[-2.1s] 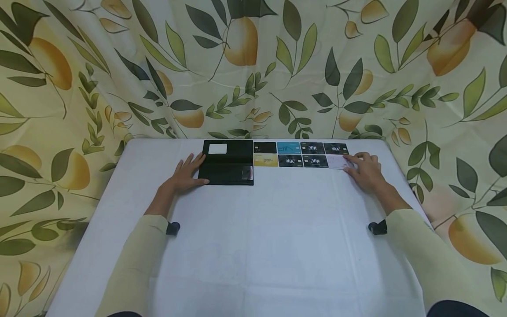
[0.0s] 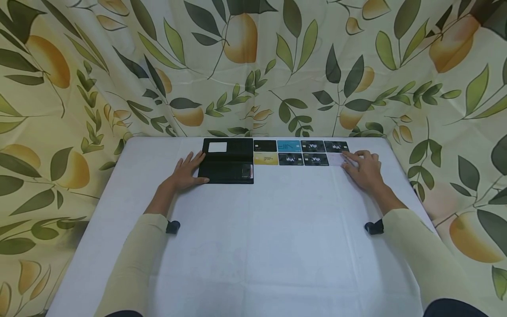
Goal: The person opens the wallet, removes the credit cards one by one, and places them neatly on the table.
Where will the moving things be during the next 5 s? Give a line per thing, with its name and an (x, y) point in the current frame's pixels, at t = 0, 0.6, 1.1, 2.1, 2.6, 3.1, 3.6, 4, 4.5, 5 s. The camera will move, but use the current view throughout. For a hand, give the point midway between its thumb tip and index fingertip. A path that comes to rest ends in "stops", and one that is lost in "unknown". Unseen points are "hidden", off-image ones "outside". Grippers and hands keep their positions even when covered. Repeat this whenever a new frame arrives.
right hand: (352, 157) (334, 157) (313, 157) (288, 163) (277, 165) (268, 167) (259, 170) stops

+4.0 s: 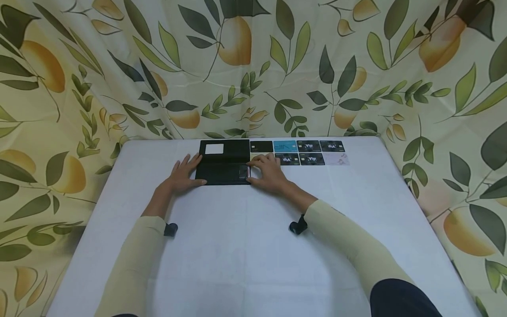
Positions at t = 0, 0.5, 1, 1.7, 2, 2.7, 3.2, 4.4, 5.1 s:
black VIP card: (243, 173) (243, 173) (243, 173) (243, 173) (243, 173) (243, 173) (243, 173) (259, 173) (263, 174)
right hand: (255, 171) (254, 171) (254, 171) (257, 171) (254, 170) (253, 171) (254, 172) (272, 174) (277, 174)

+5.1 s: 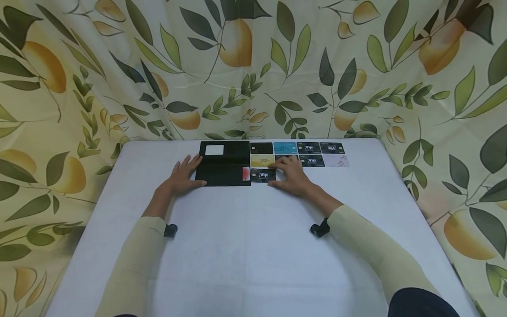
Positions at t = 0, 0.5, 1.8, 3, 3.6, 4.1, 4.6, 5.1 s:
right hand: (277, 175) (278, 174) (274, 171) (257, 172) (257, 172) (256, 173) (260, 173) (268, 173)

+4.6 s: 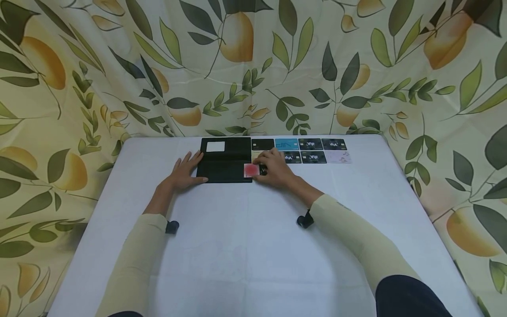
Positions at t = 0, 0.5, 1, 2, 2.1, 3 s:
pink and red card: (250, 171) (256, 171) (266, 169) (288, 170) stops
right hand: (261, 170) (270, 170) (280, 169) (301, 170) (302, 170) (306, 172)

